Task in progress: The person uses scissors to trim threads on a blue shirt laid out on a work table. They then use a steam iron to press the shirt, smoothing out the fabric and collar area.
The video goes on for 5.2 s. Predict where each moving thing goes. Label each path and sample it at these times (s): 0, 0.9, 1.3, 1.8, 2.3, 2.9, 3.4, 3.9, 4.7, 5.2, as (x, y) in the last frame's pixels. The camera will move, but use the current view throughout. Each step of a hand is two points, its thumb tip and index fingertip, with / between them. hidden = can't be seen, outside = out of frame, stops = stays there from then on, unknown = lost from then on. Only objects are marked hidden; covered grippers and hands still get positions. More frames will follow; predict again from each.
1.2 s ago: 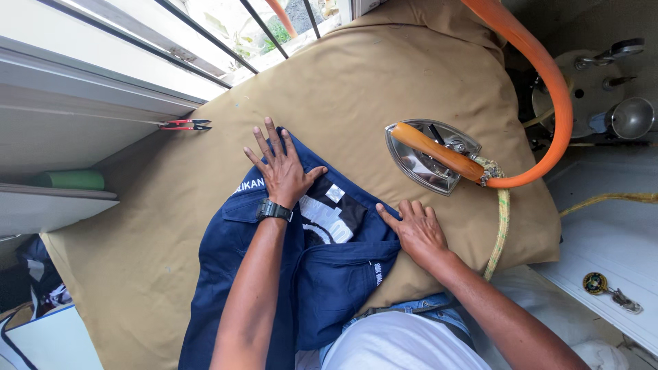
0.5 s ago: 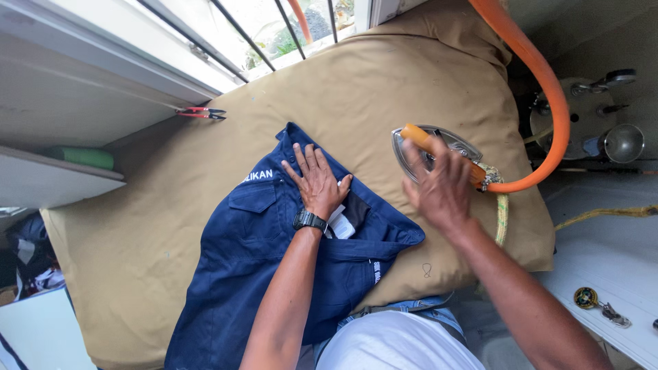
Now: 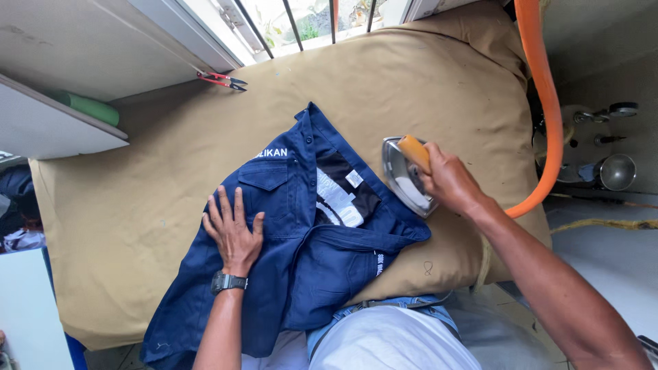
navy blue shirt: (288, 238) (288, 238) (288, 238) (288, 238) (288, 238) (282, 235) (296, 255) (280, 257) (272, 261) (274, 261)
steam iron with wooden handle: (411, 175) (369, 180) (336, 137) (370, 172) (408, 192) (426, 161) stops
left hand: (265, 210)/(240, 186) (258, 216)/(233, 195) (259, 213)/(236, 192) (257, 210)/(234, 190) (259, 210)/(236, 189) (301, 245)/(303, 229) (323, 333)/(330, 318) (336, 264)/(333, 264) (327, 284)/(327, 288) (332, 283)/(332, 289)
right hand: (421, 171)/(423, 149) (369, 171)/(372, 153) (339, 127)/(343, 110) (373, 167)/(378, 148) (410, 184)/(420, 169) (413, 159)/(432, 153) (361, 295)/(362, 299) (354, 296)/(362, 302) (331, 298)/(339, 289) (334, 304)/(341, 292)

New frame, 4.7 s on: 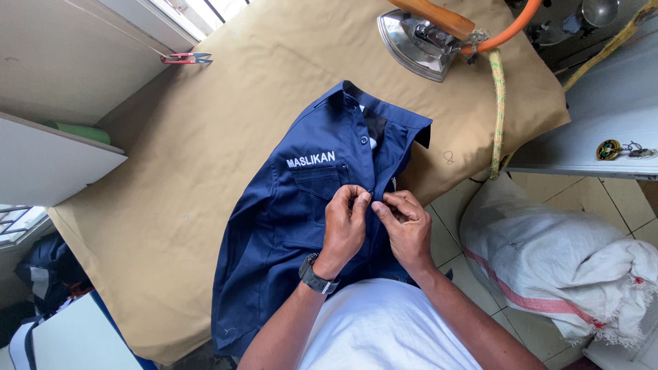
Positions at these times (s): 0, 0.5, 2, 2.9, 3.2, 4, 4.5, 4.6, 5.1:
navy blue shirt: (306, 206) (309, 207) (268, 184) (280, 189) (273, 193) (281, 182) (294, 173) (294, 172) (295, 166)
left hand: (366, 192)/(367, 198) (371, 193)/(373, 200) (312, 255)/(289, 237) (324, 233)/(322, 221) (316, 213)/(308, 208) (316, 208)/(307, 203) (299, 216)/(291, 209) (302, 216)/(303, 210) (308, 206)/(314, 200)
right hand: (374, 205)/(379, 196) (378, 210)/(382, 197) (317, 254)/(291, 254) (342, 225)/(336, 216) (326, 211)/(323, 198) (344, 189)/(333, 189) (355, 136)/(341, 134) (354, 136)/(338, 132) (329, 210)/(325, 197)

